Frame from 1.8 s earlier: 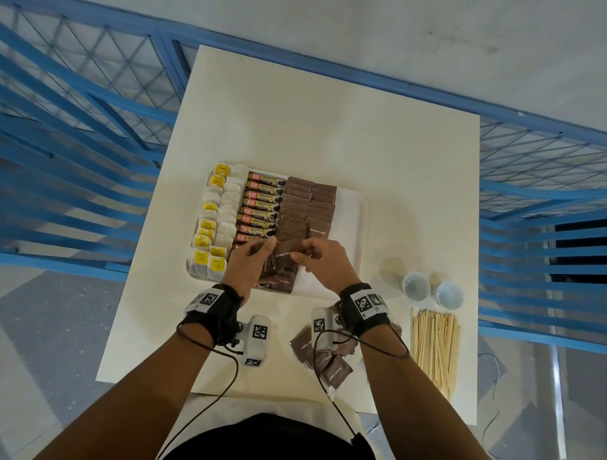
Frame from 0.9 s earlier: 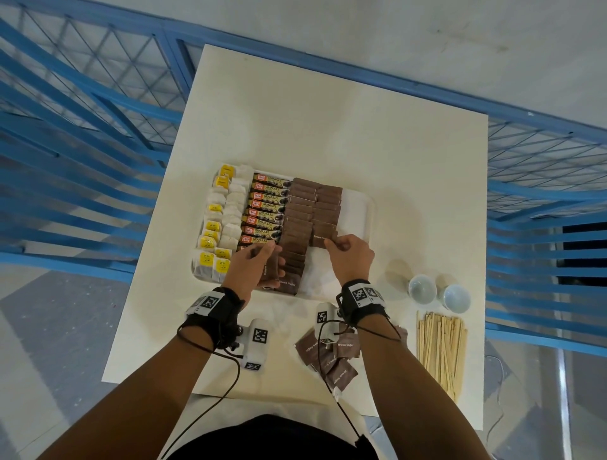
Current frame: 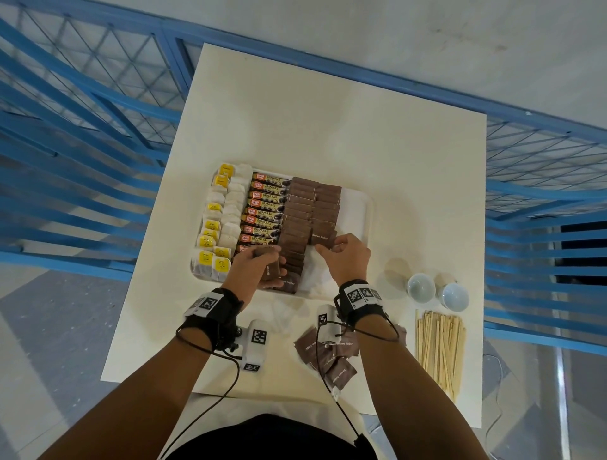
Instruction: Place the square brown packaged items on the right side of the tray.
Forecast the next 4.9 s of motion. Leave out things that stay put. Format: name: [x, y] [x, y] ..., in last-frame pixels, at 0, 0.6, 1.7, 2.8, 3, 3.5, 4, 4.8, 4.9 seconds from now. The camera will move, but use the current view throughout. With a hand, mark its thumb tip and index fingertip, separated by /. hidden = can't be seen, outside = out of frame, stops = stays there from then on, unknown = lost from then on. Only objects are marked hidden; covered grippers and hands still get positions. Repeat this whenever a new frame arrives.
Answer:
square brown sachet: [270, 260] [282, 254] [300, 250] [322, 245] [321, 242] hidden hidden hidden hidden
square brown sachet: hidden hidden [273, 245] [270, 255] [275, 258] [285, 260] [295, 258] [322, 249] [321, 247]
left hand: [275, 255]/[281, 251] [292, 264]/[291, 256] [287, 241]/[284, 245] [268, 270]/[275, 252] [273, 268]/[277, 254] [292, 269]/[293, 266] [280, 249]/[283, 253] [269, 251]/[277, 256] [269, 251]/[276, 256]
right hand: [319, 245]/[334, 245] [297, 244]/[299, 240] [305, 252]/[307, 254] [326, 241]/[334, 245] [335, 240]/[340, 243] [290, 255]/[293, 252] [306, 249]/[304, 253] [327, 250]/[331, 251] [325, 248]/[331, 250]

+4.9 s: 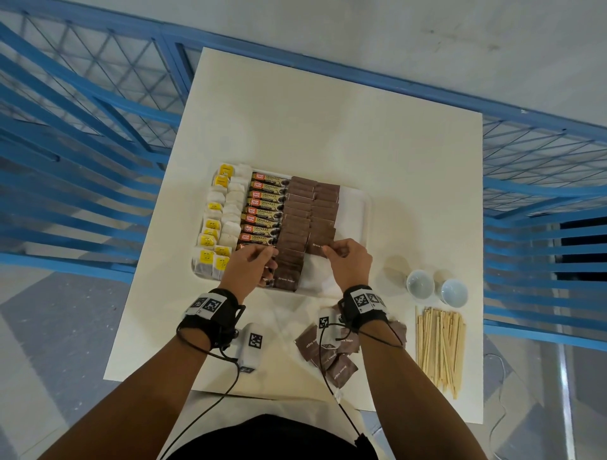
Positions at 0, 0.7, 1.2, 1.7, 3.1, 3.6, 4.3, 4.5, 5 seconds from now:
bunch of square brown sachets: hidden hidden [334, 335] [332, 344] [321, 295] [307, 287] [275, 270] stops
square brown sachet: hidden hidden hidden hidden [336, 288] [325, 282] [322, 253] stops
left hand: [269, 249]/[276, 254] [287, 272]/[289, 274] [321, 356]/[318, 325] [315, 359]/[315, 332] [320, 294]/[322, 283] [312, 276]/[311, 270] [277, 274]/[281, 261] stops
right hand: [325, 246]/[330, 247] [343, 263]/[339, 262] [351, 334]/[359, 324] [339, 344]/[350, 336] [343, 288]/[346, 289] [338, 268]/[335, 274] [325, 252]/[330, 252] [322, 253]/[328, 251] [320, 250]/[333, 247]

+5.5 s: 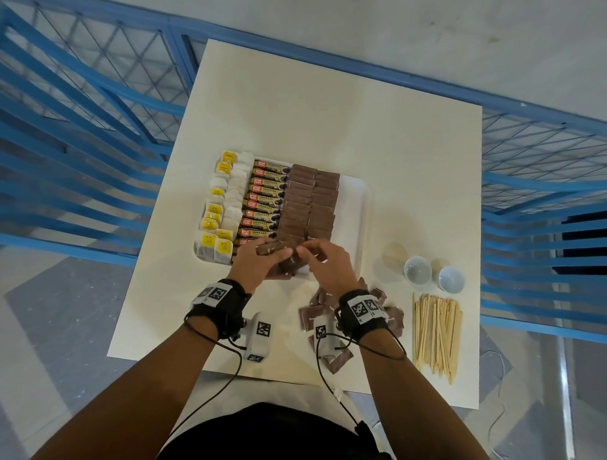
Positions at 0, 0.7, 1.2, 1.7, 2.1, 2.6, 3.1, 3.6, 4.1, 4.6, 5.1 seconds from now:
bunch of square brown sachets: [278, 254] [271, 254] [264, 255] [264, 256] [264, 256] [269, 257] [283, 259] [284, 262] hidden hidden hidden
square brown sachet: [295, 248] [315, 241] [318, 244] [318, 240] [317, 236] [317, 236] [318, 230] [318, 230] hidden hidden hidden
square brown sachet: hidden hidden hidden hidden hidden hidden hidden [296, 255] [318, 248] stops
left hand: [289, 253]/[283, 245] [283, 250]/[283, 249] [274, 250]/[276, 250] [274, 251]/[275, 253] [274, 252]/[274, 255] [274, 266]/[279, 253] [296, 266]/[291, 257] [286, 251]/[288, 249] [282, 260]/[281, 259] [277, 259]/[277, 258] [277, 259]/[276, 258]
right hand: [299, 250]/[301, 248] [315, 243]/[320, 240] [312, 252]/[324, 238] [311, 246]/[328, 232] [311, 244]/[332, 233] [315, 244]/[331, 234] [299, 244]/[299, 243] [292, 256]/[299, 257] [319, 247]/[320, 242] [315, 244]/[324, 233] [313, 249]/[329, 239]

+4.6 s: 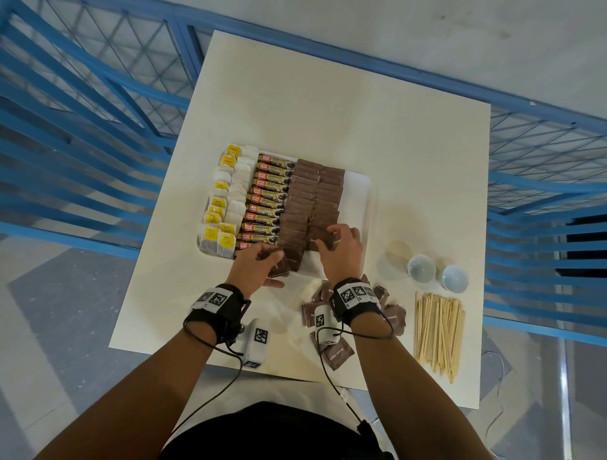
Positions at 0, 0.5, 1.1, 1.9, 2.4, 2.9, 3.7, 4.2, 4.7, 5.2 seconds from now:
square brown sachet: [278, 263] [277, 263] [277, 264] [291, 260] [298, 261] [324, 247] [320, 244] stops
left hand: [281, 254]/[280, 253] [280, 254]/[279, 254] [280, 253]/[279, 254] [287, 250]/[285, 252] [287, 250]/[291, 253] [278, 252]/[288, 257] [273, 254]/[282, 259] [313, 308]/[311, 296] [325, 315]/[319, 294] [326, 313]/[322, 303]
right hand: [319, 240]/[328, 229] [316, 245]/[333, 236] [317, 241]/[333, 233] [302, 257]/[304, 256] [313, 255]/[316, 255] [327, 251]/[334, 253] [326, 250]/[337, 248] [350, 299]/[350, 294] [359, 306]/[355, 298] [349, 303]/[360, 290]

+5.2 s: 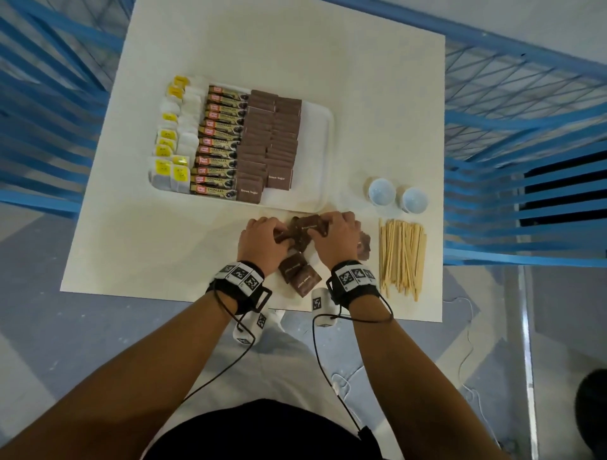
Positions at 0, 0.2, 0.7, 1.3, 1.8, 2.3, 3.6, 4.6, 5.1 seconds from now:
bunch of square brown sachets: [301, 230] [301, 230] [298, 223] [255, 198] [237, 205] [250, 219] [256, 207] [245, 204] [247, 200]
square brown sachet: hidden hidden hidden hidden [290, 189] [283, 198] [267, 186] [278, 181] [276, 177]
left hand: [290, 241]/[286, 232] [289, 237]/[283, 224] [287, 223]/[282, 219] [249, 195]/[257, 185] [238, 205]/[244, 197] [251, 211]/[258, 206] [252, 188]/[255, 189] [244, 195]/[246, 192] [245, 200]/[246, 188]
right hand: [313, 230]/[323, 219] [308, 235]/[317, 218] [307, 226]/[311, 220] [275, 191]/[275, 191] [291, 194]/[298, 199] [280, 201]/[288, 203] [272, 192]/[275, 189] [281, 182]/[291, 181] [284, 176]/[285, 178]

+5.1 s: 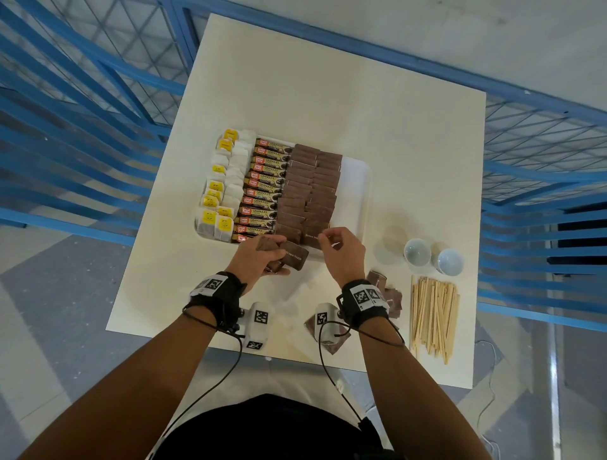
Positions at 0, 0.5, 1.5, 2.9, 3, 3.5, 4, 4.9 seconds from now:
bunch of square brown sachets: [285, 255] [281, 262] [275, 265] [271, 267] [272, 267] [272, 268] [273, 266] [277, 273]
square brown sachet: [294, 255] [297, 257] [315, 243] hidden hidden hidden hidden hidden
square brown sachet: hidden hidden hidden hidden hidden hidden [275, 256] [292, 261]
left hand: [284, 256]/[285, 243] [286, 244]/[287, 245] [280, 268]/[283, 259] [279, 256]/[283, 257] [277, 265]/[284, 258] [275, 272]/[284, 260] [280, 266]/[284, 261] [282, 250]/[286, 255]
right hand: [323, 234]/[324, 235] [301, 249]/[306, 249] [314, 243]/[324, 240] [322, 246]/[328, 246] [322, 247]/[328, 249] [312, 249]/[325, 245] [315, 248]/[329, 245] [302, 254]/[306, 253]

